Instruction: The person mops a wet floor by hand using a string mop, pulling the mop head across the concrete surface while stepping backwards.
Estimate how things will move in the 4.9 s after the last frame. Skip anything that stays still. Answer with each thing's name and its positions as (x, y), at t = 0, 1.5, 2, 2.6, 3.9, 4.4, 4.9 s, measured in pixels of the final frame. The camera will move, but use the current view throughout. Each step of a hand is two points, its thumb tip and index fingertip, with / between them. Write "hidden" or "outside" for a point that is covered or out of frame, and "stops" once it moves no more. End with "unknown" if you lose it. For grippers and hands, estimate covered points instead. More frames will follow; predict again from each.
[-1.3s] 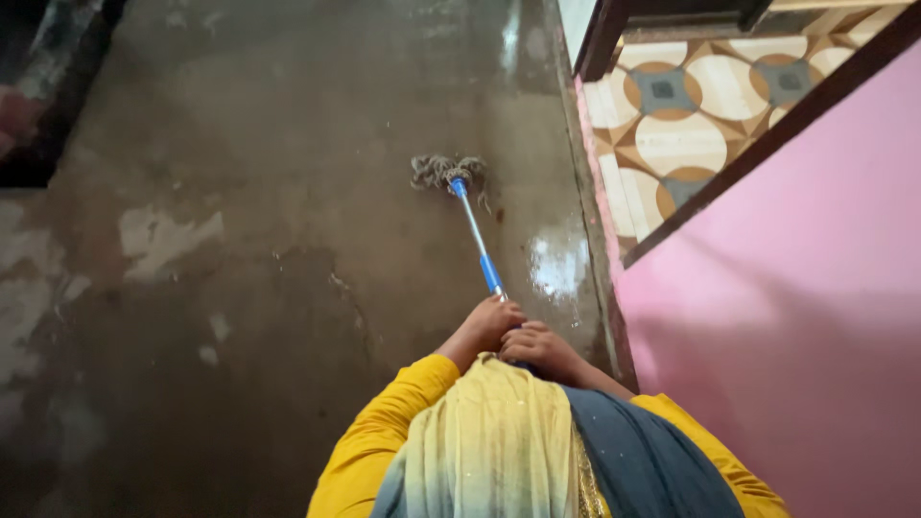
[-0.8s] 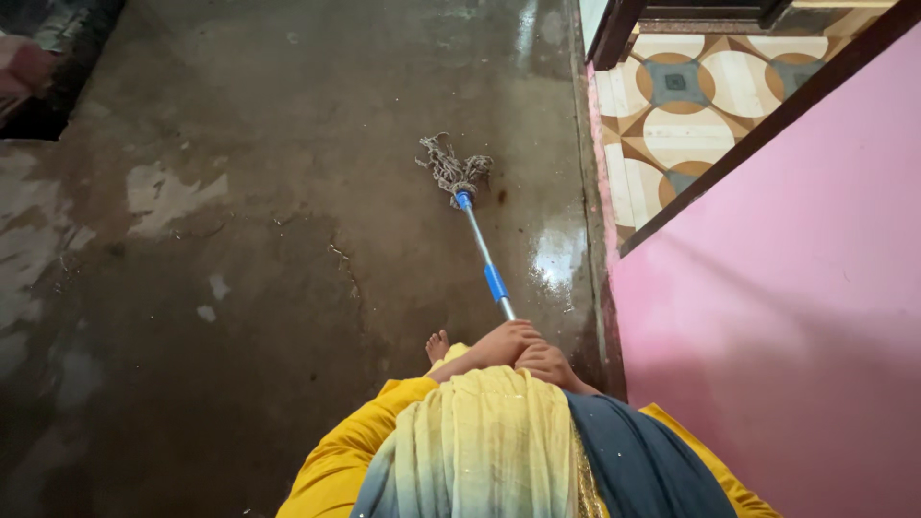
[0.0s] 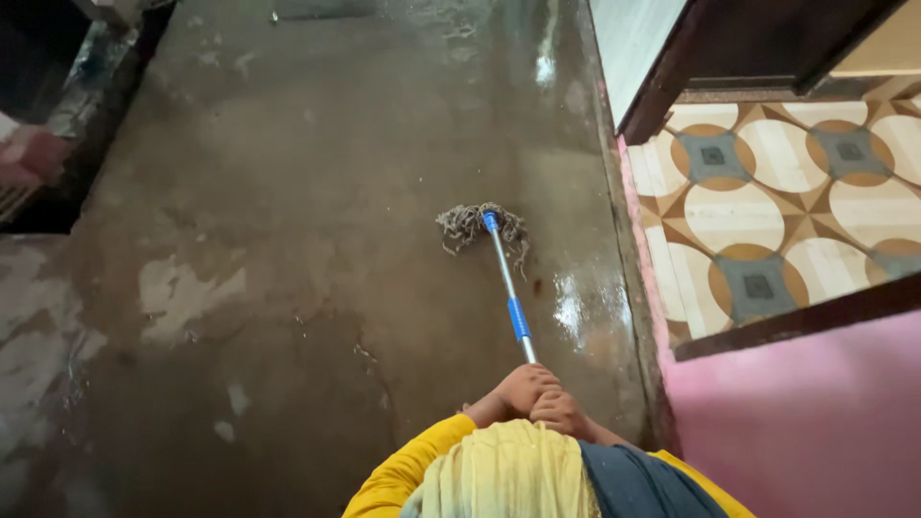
string mop with blue and silver handle: (507, 273) (560, 309) (528, 245) (493, 165) (546, 240) (503, 138) (510, 117)
left hand: (551, 408)/(563, 395) (614, 423)/(622, 405) (587, 371)/(594, 349) (529, 277)/(534, 271) (606, 368)/(611, 353) (542, 248)/(545, 241) (549, 218)/(555, 211)
right hand: (532, 431)/(539, 426) (623, 459)/(623, 452) (575, 377)/(577, 373) (516, 298)/(512, 293) (606, 381)/(601, 372) (525, 256)/(535, 254) (533, 229)/(549, 228)

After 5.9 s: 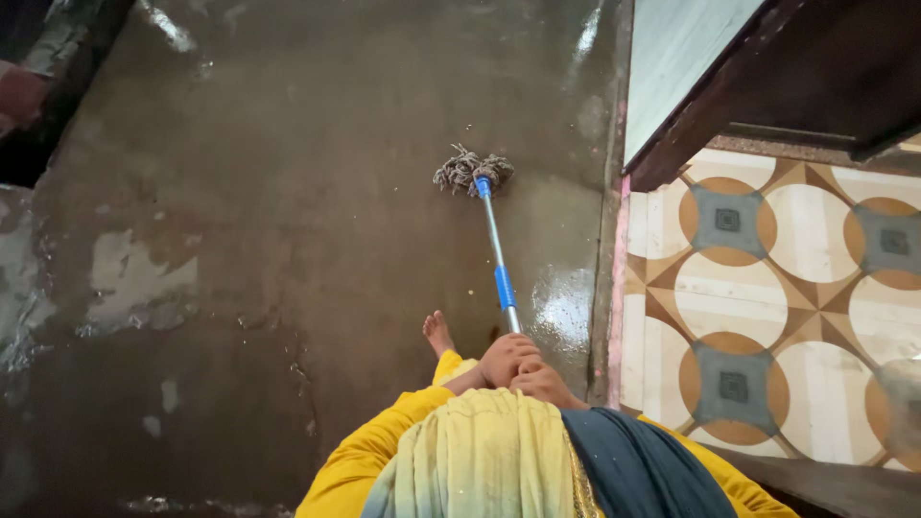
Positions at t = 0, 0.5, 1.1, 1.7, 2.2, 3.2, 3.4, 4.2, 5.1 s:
string mop with blue and silver handle: (495, 242) (469, 126) (460, 132) (454, 242) (451, 191) (459, 98) (475, 105) (477, 93) (459, 2)
left hand: (529, 382)/(533, 366) (488, 248)/(492, 244) (480, 249)/(483, 249) (492, 372)/(494, 369) (481, 321)/(487, 320) (471, 215)/(473, 214) (499, 217)/(504, 214) (505, 222)/(513, 211) (477, 114)/(485, 111)
right hand: (515, 401)/(515, 397) (462, 260)/(470, 259) (451, 271)/(457, 273) (472, 402)/(474, 392) (461, 343)/(458, 332) (455, 232)/(455, 231) (480, 229)/(477, 229) (487, 211)/(487, 206) (450, 113)/(457, 112)

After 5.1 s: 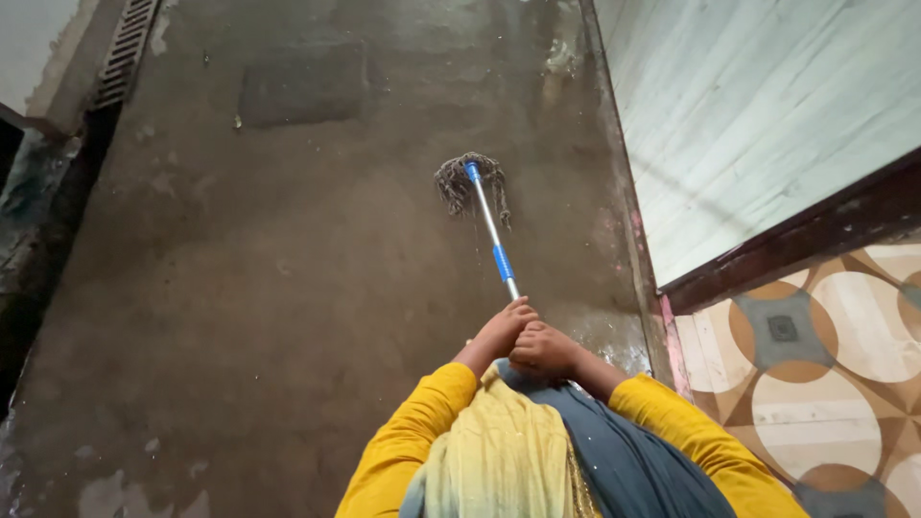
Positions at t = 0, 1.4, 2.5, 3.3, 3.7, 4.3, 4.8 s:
string mop with blue and silver handle: (489, 223) (480, 197) (544, 237) (538, 162) (513, 97) (532, 135) (551, 178)
left hand: (530, 333)/(539, 328) (510, 320)/(518, 309) (586, 328)/(579, 321) (584, 266)/(574, 261) (530, 200)/(535, 196) (572, 233)/(571, 227) (617, 283)/(615, 275)
right hand: (513, 364)/(521, 361) (494, 333)/(507, 327) (561, 370)/(563, 361) (572, 295)/(574, 282) (525, 206)/(526, 189) (570, 232)/(578, 224) (620, 274)/(627, 273)

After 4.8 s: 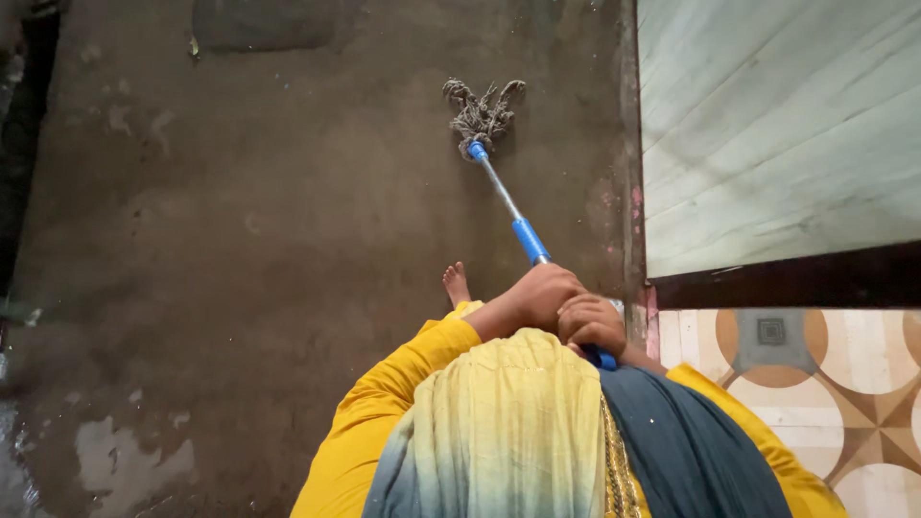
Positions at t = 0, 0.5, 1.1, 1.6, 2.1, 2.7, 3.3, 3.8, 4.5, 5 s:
string mop with blue and silver handle: (509, 203) (466, 99) (442, 18) (466, 82) (494, 169) (492, 28) outside (569, 72) outside outside
left hand: (573, 326)/(573, 315) (526, 228)/(527, 217) (478, 132)/(485, 113) (511, 209)/(517, 157) (543, 304)/(548, 293) (525, 155)/(528, 146) (525, 106)/(537, 89) (594, 186)/(593, 180) (594, 114)/(593, 105) (574, 40)/(578, 32)
right hand: (563, 347)/(574, 342) (499, 223)/(508, 218) (455, 129)/(460, 129) (490, 175)/(492, 173) (523, 315)/(529, 307) (502, 134)/(508, 135) (512, 94)/(516, 93) (588, 198)/(582, 189) (583, 110)/(579, 99) (567, 14)/(566, 3)

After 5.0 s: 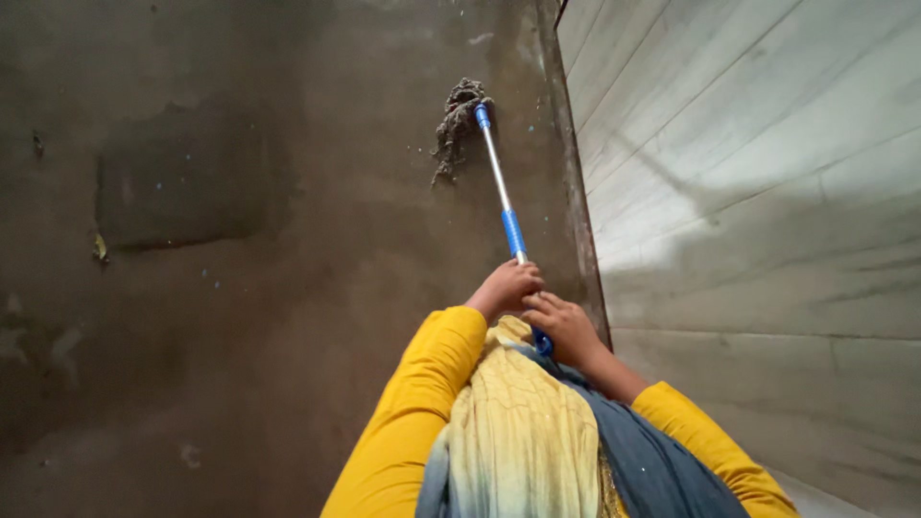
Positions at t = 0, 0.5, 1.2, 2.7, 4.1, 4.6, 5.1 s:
string mop with blue and silver handle: (504, 193) (531, 243) (550, 307) (523, 386) (572, 254) (593, 270) (561, 151)
left hand: (533, 303)/(537, 296) (566, 333)/(570, 327) (616, 395)/(608, 394) (558, 501)/(559, 499) (574, 349)/(579, 343) (616, 384)/(609, 376) (562, 265)/(564, 253)
right hand: (529, 336)/(526, 323) (585, 383)/(586, 383) (629, 463)/(634, 447) outside (554, 408)/(573, 408) (608, 446)/(602, 431) (556, 302)/(559, 291)

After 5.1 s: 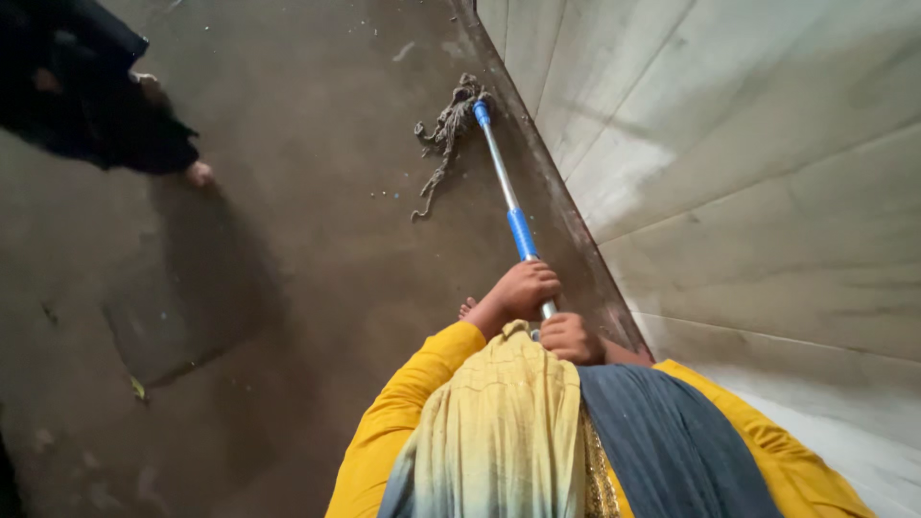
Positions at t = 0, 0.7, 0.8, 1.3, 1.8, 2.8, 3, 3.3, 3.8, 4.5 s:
string mop with blue and silver handle: (509, 194) (469, 128) (471, 130) (508, 129) (448, 33) (453, 88) (451, 97) (428, 74) outside (335, 73)
left hand: (550, 307)/(548, 298) (509, 224)/(510, 219) (512, 225)/(512, 221) (562, 232)/(563, 228) (497, 143)/(495, 137) (528, 189)/(524, 185) (528, 199)/(526, 194) (508, 178)/(506, 169) (403, 107)/(401, 99) (417, 165)/(415, 157)
right hand: (552, 368)/(552, 355) (500, 267)/(513, 262) (510, 267)/(521, 260) (566, 273)/(579, 266) (480, 158)/(494, 156) (532, 213)/(543, 211) (539, 223)/(545, 219) (505, 192)/(515, 190) (369, 100)/(373, 92) (394, 181)/(400, 173)

